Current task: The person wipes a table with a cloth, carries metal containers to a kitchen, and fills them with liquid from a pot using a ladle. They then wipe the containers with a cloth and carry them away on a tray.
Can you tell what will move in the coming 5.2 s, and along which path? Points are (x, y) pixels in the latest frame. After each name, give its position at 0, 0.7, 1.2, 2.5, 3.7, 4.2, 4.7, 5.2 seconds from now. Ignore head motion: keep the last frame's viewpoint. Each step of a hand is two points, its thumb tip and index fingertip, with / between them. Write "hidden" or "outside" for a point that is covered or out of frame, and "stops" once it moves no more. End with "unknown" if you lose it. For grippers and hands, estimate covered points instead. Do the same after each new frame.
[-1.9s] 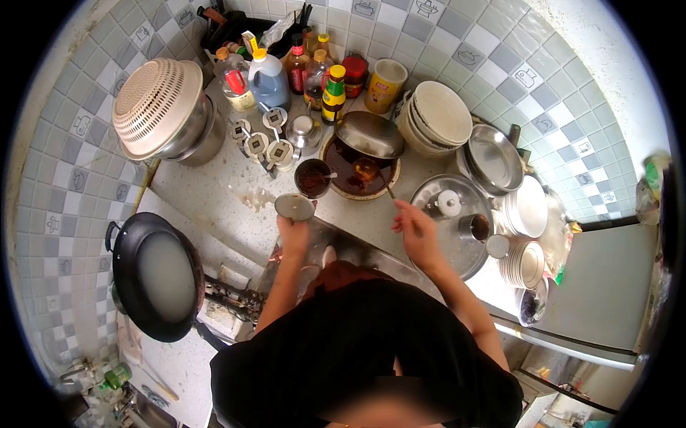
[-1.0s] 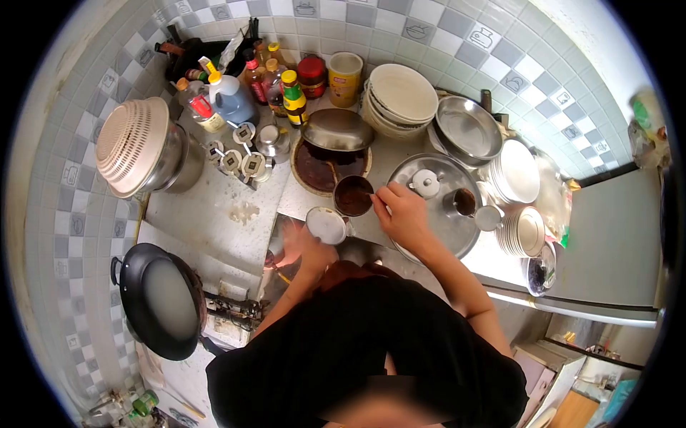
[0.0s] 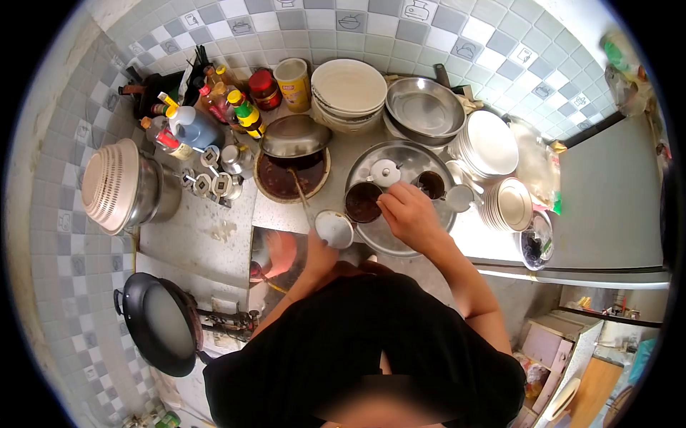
small metal container with hinged lid: (362, 203) (388, 213) (411, 215) (410, 189) stops
small metal container with hinged lid: (430, 185) (430, 185) (430, 185) (427, 212) (349, 229) (331, 220) (323, 216) (318, 215)
small metal spoon: (376, 200) (404, 201) (426, 211) (426, 211) hidden hidden hidden hidden
small metal spoon: hidden (423, 187) (423, 187) (430, 202) (355, 212) (334, 205) (327, 200) (319, 198)
left hand: (339, 230)/(343, 219) (348, 231)/(351, 223) (391, 222)/(391, 229) (397, 235)/(396, 223) (330, 245)/(330, 240) (312, 243)/(317, 239) (306, 241)/(309, 231) (301, 243)/(307, 236)
right hand: (381, 205)/(385, 202) (420, 194)/(427, 200) (480, 213)/(479, 207) (420, 231)/(415, 227) (353, 210)/(354, 203) (332, 196)/(337, 193) (328, 192)/(328, 191) (320, 189)/(322, 189)

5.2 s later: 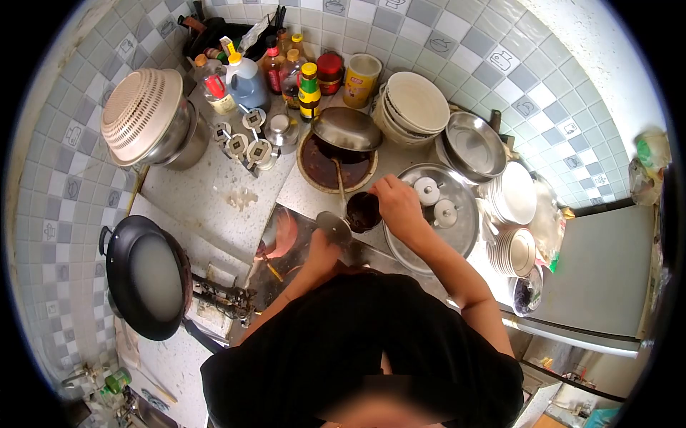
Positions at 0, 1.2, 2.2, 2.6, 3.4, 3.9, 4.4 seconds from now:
long metal ladle: (341, 185) (347, 174) (358, 177) (350, 182) (359, 179) (348, 176) (358, 175)
small metal container with hinged lid: (362, 212) (277, 189) (281, 185) (283, 187) stops
small metal spoon: (369, 196) (284, 175) (289, 172) (290, 174) stops
left hand: (338, 235)/(345, 229) (267, 213)/(269, 207) (272, 210)/(277, 205) (275, 211)/(278, 206) stops
right hand: (377, 188)/(380, 189) (348, 186)/(346, 176) (368, 178)/(363, 178) (359, 194)/(353, 184) (372, 169)/(363, 174) (359, 179)/(353, 177) (368, 166)/(359, 171)

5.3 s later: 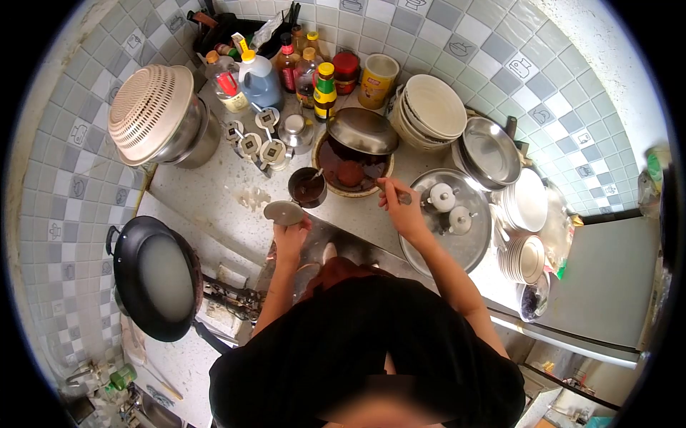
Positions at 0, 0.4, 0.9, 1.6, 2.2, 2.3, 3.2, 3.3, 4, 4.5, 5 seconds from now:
long metal ladle: (375, 182) (381, 182) (385, 179) (377, 169) (367, 182) (365, 184) (364, 191) (365, 191) (393, 166) (353, 185) (346, 190)
small metal container with hinged lid: (307, 188) (310, 189) (316, 185) (335, 178) (335, 174) (335, 174) (336, 172) (336, 172) (324, 171) (294, 175) (286, 180)
small metal spoon: (316, 174) (320, 176) (325, 173) hidden hidden hidden hidden hidden (334, 159) (302, 162) (293, 167)
left hand: (294, 211)/(302, 208) (298, 212)/(304, 210) (304, 210)/(311, 206) (319, 201)/(328, 195) (318, 198)/(327, 194) (319, 198)/(327, 194) (322, 196)/(331, 193) (324, 195)/(332, 193) (313, 197)/(319, 191) (287, 200)/(292, 195) (282, 207)/(284, 199)
right hand: (387, 181)/(379, 181) (401, 175)/(391, 177) (416, 170)/(403, 172) (414, 160)/(396, 164) (388, 191)/(377, 182) (382, 198)/(373, 187) (379, 231)/(370, 212) (380, 231)/(371, 212) (422, 190)/(409, 179) (364, 197)/(358, 186) (353, 202)/(348, 191)

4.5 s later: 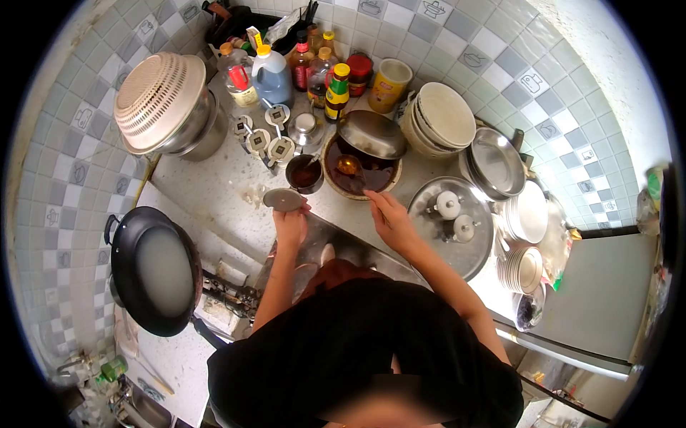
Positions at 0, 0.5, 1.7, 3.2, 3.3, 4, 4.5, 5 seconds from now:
long metal ladle: (363, 188) (356, 193) (366, 189) (384, 190) (388, 189) (390, 185) (376, 197) (393, 196)
small metal container with hinged lid: (303, 174) (295, 179) (302, 181) (312, 177) (314, 177) (344, 175) stops
left hand: (294, 199)/(300, 194) (289, 206)/(291, 198) (292, 208)/(298, 201) (301, 203)/(306, 196) (302, 203)/(308, 196) (329, 201)/(336, 195) (332, 195)/(340, 193) (333, 196)/(341, 193)
right hand: (374, 201)/(369, 190) (362, 205)/(358, 194) (377, 197)/(371, 192) (411, 186)/(398, 185) (411, 186)/(399, 185) (420, 200)/(408, 191) (388, 242)/(381, 221) (412, 224)/(407, 205)

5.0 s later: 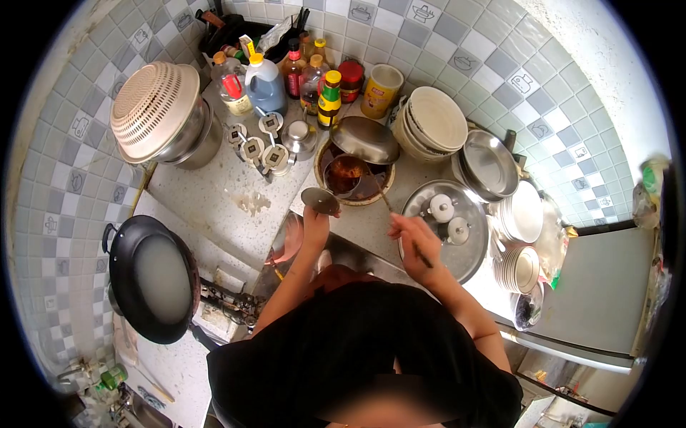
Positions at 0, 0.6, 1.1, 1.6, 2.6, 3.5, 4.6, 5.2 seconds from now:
long metal ladle: (385, 200) (375, 197) (356, 194) stops
small metal container with hinged lid: (341, 180) (305, 183) (312, 187) (359, 203) (421, 252) (438, 258) stops
small metal spoon: hidden (314, 169) (323, 173) (377, 195) (436, 254) (452, 263) stops
left hand: (327, 202)/(335, 199) (295, 209)/(301, 204) (301, 215)/(306, 209) (339, 229)/(340, 221) (390, 259)/(395, 257) (412, 269)/(421, 255) (179, 404)/(176, 402) (165, 401)/(158, 401)
right hand: (405, 227)/(399, 209) (379, 217)/(375, 203) (360, 216)/(353, 201) (390, 197)/(393, 192) (452, 259)/(453, 256) (482, 267)/(478, 260) (313, 363)/(323, 367) (300, 364)/(313, 368)

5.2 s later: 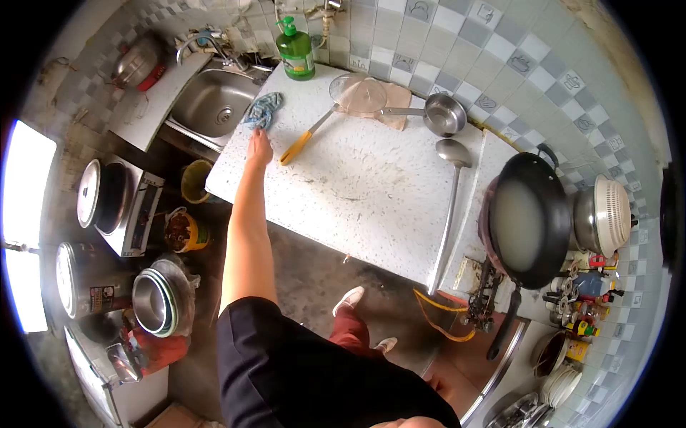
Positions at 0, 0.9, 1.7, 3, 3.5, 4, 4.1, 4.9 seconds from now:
blue-gray cloth: (263, 110) (231, 170) (414, 301) outside outside outside stops
left hand: (267, 139)/(263, 126) (226, 183)/(221, 170) (400, 309)/(403, 301) outside outside outside stops
right hand: (435, 371)/(428, 381) (421, 350)/(422, 358) (441, 359)/(446, 354) outside outside outside outside outside

